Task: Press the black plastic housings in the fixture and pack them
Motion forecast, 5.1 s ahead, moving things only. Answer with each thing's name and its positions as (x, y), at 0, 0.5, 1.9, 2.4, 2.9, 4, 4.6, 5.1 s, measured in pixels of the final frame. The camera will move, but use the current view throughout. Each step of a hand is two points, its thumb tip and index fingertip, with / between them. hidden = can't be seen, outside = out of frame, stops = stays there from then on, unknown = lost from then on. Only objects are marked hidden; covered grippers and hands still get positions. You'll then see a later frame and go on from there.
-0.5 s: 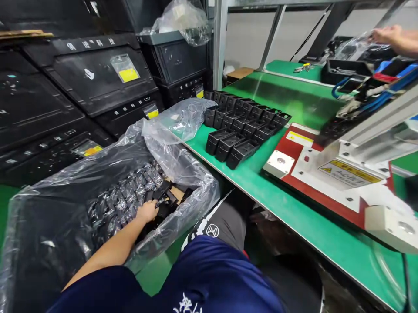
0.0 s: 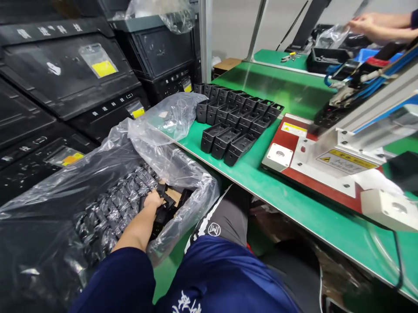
black ribbed plastic cover: (163, 195) (150, 182) (336, 247) (358, 261) (344, 265) (349, 221) outside outside
left hand: (165, 190)/(162, 191) (150, 188)/(156, 185) (342, 249)/(390, 294) (366, 294)/(339, 247) (342, 293)/(325, 247) (334, 224)/(337, 194) outside outside/(413, 102)

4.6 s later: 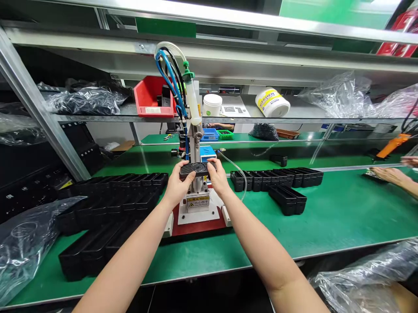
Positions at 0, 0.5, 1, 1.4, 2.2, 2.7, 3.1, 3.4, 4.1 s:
left hand: (194, 170)/(189, 161) (188, 169)/(187, 167) (165, 201)/(154, 185) outside (6, 266)/outside (13, 271)/(5, 277) (33, 265)/(29, 268) (185, 187)/(184, 188) (204, 167)/(203, 165)
right hand: (208, 161)/(207, 160) (209, 162)/(204, 163) (214, 176)/(217, 170) (201, 248)/(206, 243) unknown

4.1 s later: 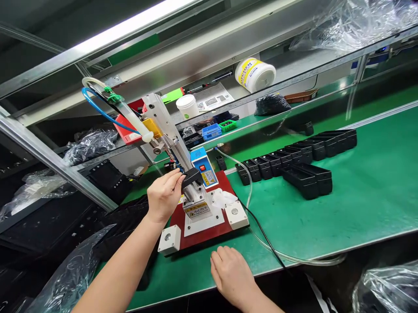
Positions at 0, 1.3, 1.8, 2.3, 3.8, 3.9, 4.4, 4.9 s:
left hand: (183, 177)/(183, 175) (175, 255)/(168, 240) (178, 244)/(167, 234) (177, 246)/(159, 235) (177, 244)/(163, 230) (177, 243)/(163, 230) stops
right hand: (216, 259)/(216, 266) (231, 232)/(226, 222) (233, 226)/(229, 218) (233, 228)/(224, 214) (237, 219)/(236, 205) stops

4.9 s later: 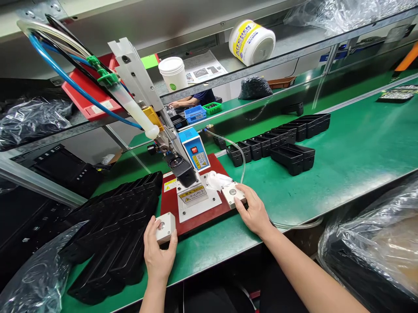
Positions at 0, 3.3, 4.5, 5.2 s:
black hollow plastic housing: hidden outside (168, 157) (172, 158)
left hand: (174, 230)/(160, 220) (214, 253)/(206, 238) (162, 160)/(159, 157) (153, 164)/(166, 166)
right hand: (236, 199)/(235, 187) outside (173, 156)/(174, 151) (184, 144)/(180, 152)

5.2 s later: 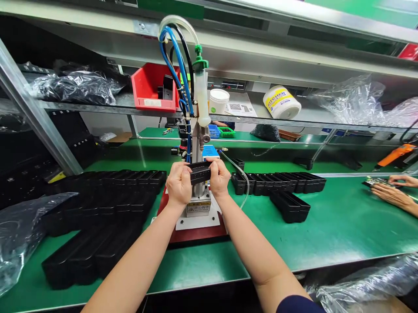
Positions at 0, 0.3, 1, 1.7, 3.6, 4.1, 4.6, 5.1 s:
black ribbed plastic cover: (199, 177) (198, 177) (257, 244) hidden hidden hidden hidden hidden
black hollow plastic housing: (199, 170) (198, 170) (251, 230) (276, 206) hidden (274, 205) stops
black ribbed plastic cover: hidden hidden hidden hidden hidden outside (135, 292) (204, 197)
left hand: (184, 169)/(191, 174) (194, 176)/(184, 160) (260, 252)/(253, 235) (285, 215)/(276, 198) unknown

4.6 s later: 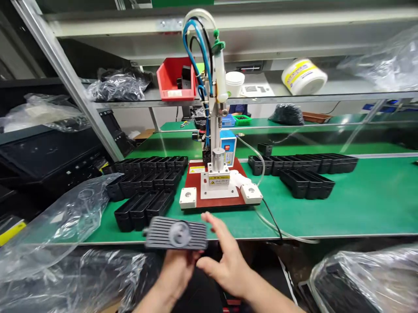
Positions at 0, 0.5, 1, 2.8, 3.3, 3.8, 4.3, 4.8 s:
black ribbed plastic cover: (177, 234) (225, 169) (219, 151) stops
left hand: (193, 239)/(192, 236) (207, 166)/(206, 158) (211, 148)/(207, 145) (63, 238)/(64, 241) (84, 225)/(75, 231) (162, 191)/(159, 188) (229, 157)/(225, 149) (228, 162)/(225, 150)
right hand: (199, 260)/(207, 216) (234, 176)/(233, 160) (228, 154)/(225, 146) (254, 205)/(257, 188) (252, 205)/(256, 188) (256, 206)/(256, 192) (260, 208)/(259, 193) (260, 208)/(260, 193)

